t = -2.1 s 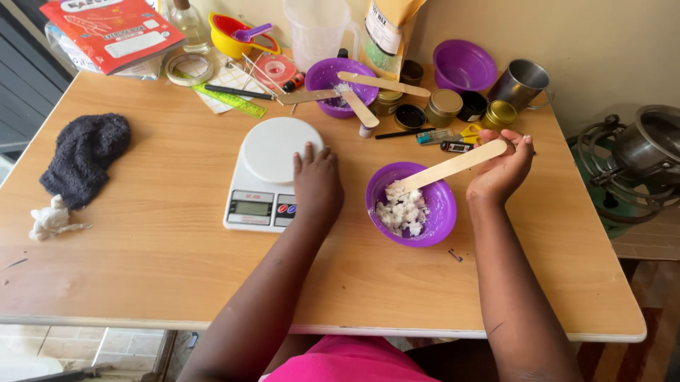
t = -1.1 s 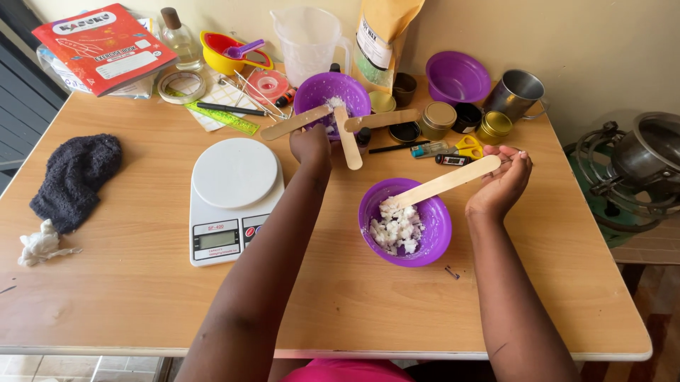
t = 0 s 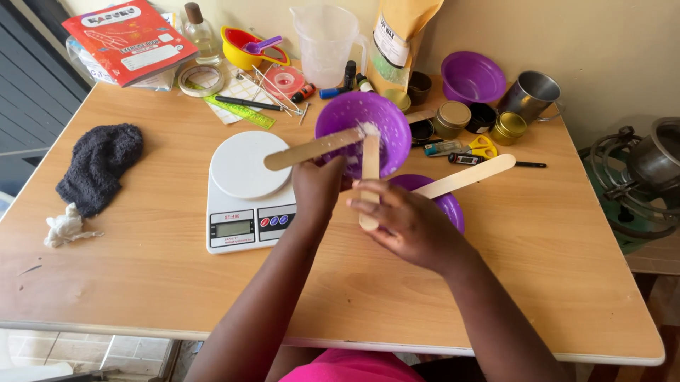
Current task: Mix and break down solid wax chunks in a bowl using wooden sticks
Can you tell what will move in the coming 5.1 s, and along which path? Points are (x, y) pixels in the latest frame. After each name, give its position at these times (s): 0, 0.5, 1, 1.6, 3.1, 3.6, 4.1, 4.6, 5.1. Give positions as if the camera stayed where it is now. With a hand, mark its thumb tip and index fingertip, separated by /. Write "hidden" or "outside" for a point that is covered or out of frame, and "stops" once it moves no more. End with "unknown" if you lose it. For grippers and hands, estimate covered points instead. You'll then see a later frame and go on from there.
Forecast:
purple bowl of wax chunks: (438, 204) (438, 204) (438, 204) (438, 204) (438, 204) (476, 189) (490, 190) stops
purple bowl with wax crumbs: (362, 134) (408, 161) (439, 169) (414, 166) (372, 143) (374, 163) (398, 202) stops
wax-tipped wooden stick: (463, 178) (463, 178) (463, 178) (463, 178) (463, 178) (527, 175) (536, 180) stops
pair of wooden sticks: (342, 161) (391, 168) (364, 171) (496, 162) (428, 149) (425, 182) (437, 231) (446, 230) (453, 225)
left hand: (339, 164)/(341, 163) (376, 182)/(372, 157) (396, 184)/(393, 177) (371, 175)/(389, 160) (337, 158)/(338, 153) (341, 158)/(341, 161) (366, 196)/(368, 199) (417, 231)/(422, 207) (424, 221)/(417, 172)
right hand: (367, 226)/(353, 204) (416, 168)/(422, 151) (375, 182)/(369, 166) (488, 154)/(486, 154) (452, 216)/(474, 204) (514, 209)/(507, 209) (535, 221)/(491, 230) (470, 241)/(472, 227) (482, 244)/(486, 228)

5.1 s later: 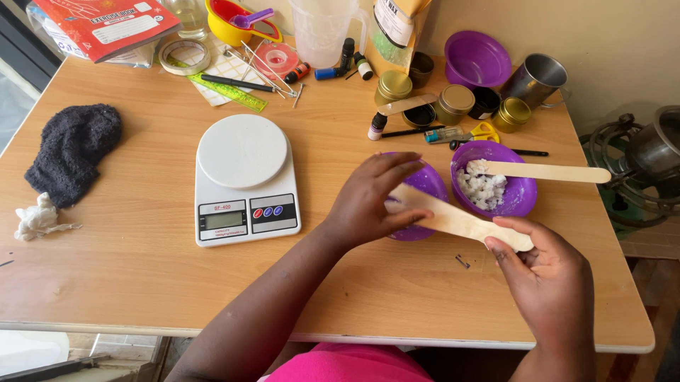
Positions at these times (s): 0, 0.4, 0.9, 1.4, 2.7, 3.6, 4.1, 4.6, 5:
pair of wooden sticks: (459, 221) (471, 214) (482, 197) (456, 206) (393, 130) (331, 156) (326, 152) (340, 149) (337, 162)
flat wooden stick: (407, 104) (407, 104) (407, 104) (413, 101) (380, 134) (326, 149) (318, 149) (326, 148) (319, 178)
left hand: (430, 217)/(423, 165) (386, 170)/(387, 172) (368, 158)/(371, 137) (391, 110)/(372, 103) (421, 145)/(421, 149) (330, 174)/(324, 170) (316, 180)/(315, 166) (343, 159)/(335, 138) (367, 169)/(366, 156)
right hand: (490, 242)/(495, 224) (509, 234)/(520, 219) (531, 229)/(541, 215) (507, 234)/(513, 219) (426, 182)/(435, 178) (393, 223)/(401, 217) (402, 221)/(410, 214) (553, 189)/(574, 196) (591, 151)/(584, 153)

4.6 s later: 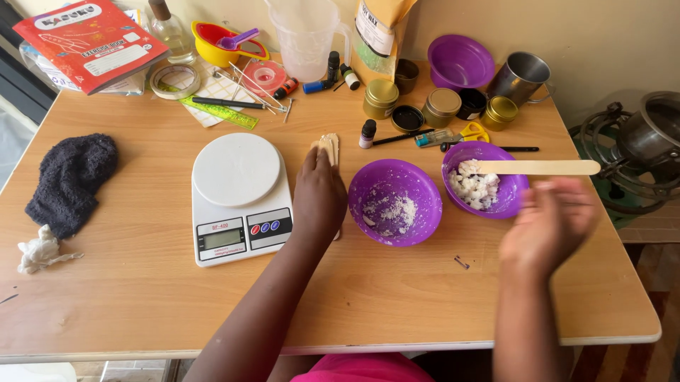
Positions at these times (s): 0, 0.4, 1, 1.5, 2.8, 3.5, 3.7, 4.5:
wax-tipped wooden stick: (530, 168) (539, 160) (435, 179) (440, 183) (442, 193) (445, 191) (431, 204) (441, 190)
flat wooden stick: (316, 159) (311, 189) stops
left hand: (332, 169)/(323, 149) (357, 178)/(355, 164) (355, 191)/(367, 175) (355, 187)/(365, 177) (361, 187)/(370, 180) (358, 185)/(368, 178) stops
right hand: (541, 185)/(562, 190) (577, 143)/(570, 147) (451, 159)/(443, 157) (493, 135)/(467, 171) (470, 139)/(459, 179) (473, 135)/(459, 173) (463, 143)/(456, 179) (468, 134)/(459, 172)

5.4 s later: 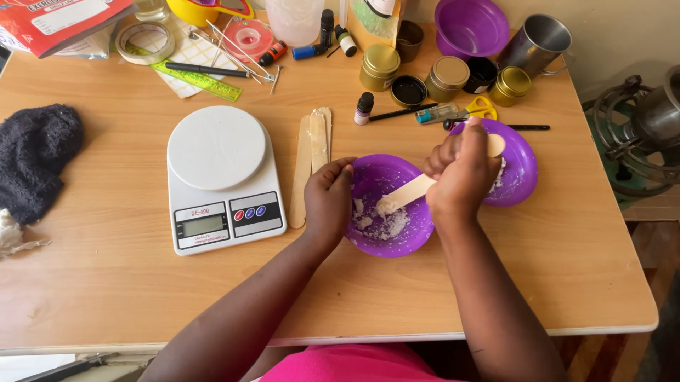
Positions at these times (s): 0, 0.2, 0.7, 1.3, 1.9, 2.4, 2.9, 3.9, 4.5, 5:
wax-tipped wooden stick: (439, 177) (456, 169) (421, 188) (439, 180) (456, 173) (423, 186) (431, 177) (421, 171) (428, 176) (411, 175)
left hand: (347, 168)/(359, 161) (346, 168)/(358, 161) (350, 166)/(360, 160) (348, 168)/(359, 160) (347, 166)/(359, 159) (348, 166)/(358, 159) (351, 168)/(363, 161) (357, 169)/(369, 164) (354, 170)/(366, 166) (363, 172)/(376, 170)
right hand: (473, 115)/(461, 158) (494, 112)/(476, 149) (448, 131)/(447, 169) (480, 119)/(465, 158) (498, 118)/(476, 156) (452, 126)/(449, 167) (473, 119)/(456, 158) (455, 113)/(444, 154) (452, 122)/(441, 165) (429, 117)/(415, 164)

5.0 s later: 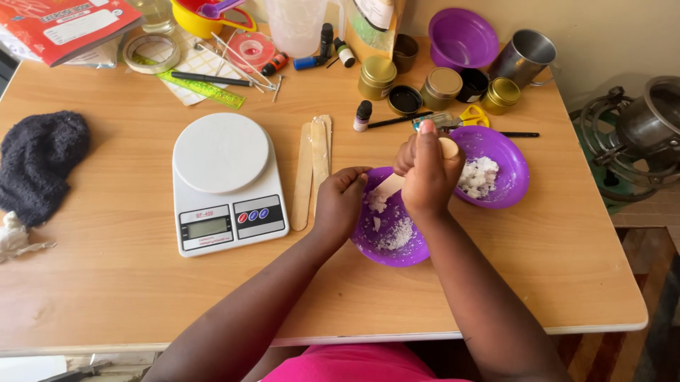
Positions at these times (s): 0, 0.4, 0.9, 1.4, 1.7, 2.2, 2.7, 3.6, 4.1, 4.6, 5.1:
purple bowl with wax crumbs: (391, 216) (390, 217) (388, 217) (390, 223) (394, 223) (391, 227) (401, 187) (396, 218) (392, 207) stops
wax-tipped wooden stick: (411, 175) (402, 164) (394, 211) (394, 184) (406, 176) (423, 179) (455, 172) (432, 157) (493, 160) (476, 149) (446, 151)
left hand: (364, 174)/(376, 172) (366, 176)/(379, 174) (359, 173)/(372, 171) (367, 176)/(375, 176) (370, 179)/(381, 176) (373, 182)/(380, 180) (360, 172)/(346, 162) (367, 205)/(390, 171) (351, 198)/(371, 165) stops
right hand: (428, 120)/(414, 165) (406, 109)/(390, 145) (385, 221)/(408, 225) (403, 128)/(416, 162) (413, 136)/(431, 164) (411, 144)/(436, 164) (478, 133)/(460, 168) (446, 94)/(432, 133) (568, 122)/(540, 157) (542, 113)/(522, 142) (512, 105)/(489, 139)

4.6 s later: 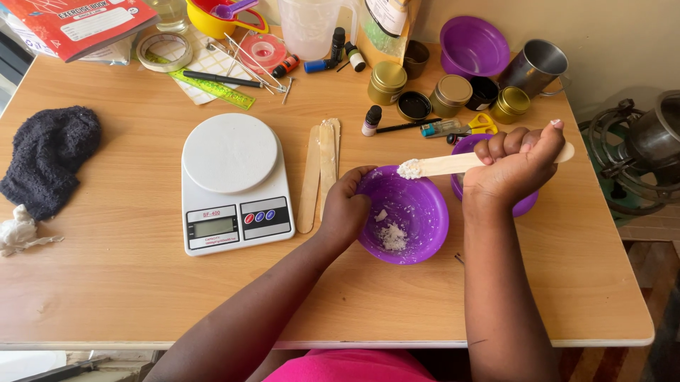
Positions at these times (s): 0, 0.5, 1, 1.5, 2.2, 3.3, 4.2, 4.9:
wax-tipped wooden stick: (484, 160) (455, 161) (462, 169) (442, 173) (452, 179) (465, 179) (435, 188) (440, 188)
left hand: (359, 206)/(380, 172) (360, 206)/(381, 172) (361, 206)/(379, 171) (368, 205)/(390, 176) (379, 190)/(381, 183) (364, 208)/(379, 179) stops
right hand: (553, 126)/(531, 154) (523, 118)/(499, 150) (504, 120)/(488, 158) (470, 130)/(463, 166) (477, 136)/(470, 174) (502, 133)/(492, 169) (460, 144)/(454, 179) (461, 143)/(457, 176)

